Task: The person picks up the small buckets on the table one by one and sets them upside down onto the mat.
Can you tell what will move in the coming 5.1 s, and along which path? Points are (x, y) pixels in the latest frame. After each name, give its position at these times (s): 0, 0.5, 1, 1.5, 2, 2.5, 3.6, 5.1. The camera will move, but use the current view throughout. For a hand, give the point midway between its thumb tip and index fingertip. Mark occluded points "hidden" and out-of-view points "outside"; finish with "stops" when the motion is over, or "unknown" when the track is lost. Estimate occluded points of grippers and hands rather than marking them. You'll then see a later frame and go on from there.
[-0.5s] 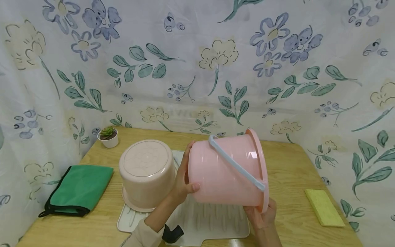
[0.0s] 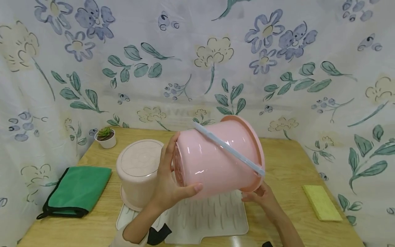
pink bucket with light blue handle: (219, 158) (207, 160) (207, 165) (206, 168) (207, 173) (208, 179) (210, 176) (212, 175)
left hand: (187, 158) (194, 164) (198, 167) (199, 170) (200, 173) (204, 173) (219, 159) (226, 153)
right hand: (240, 186) (236, 191) (236, 196) (237, 198) stops

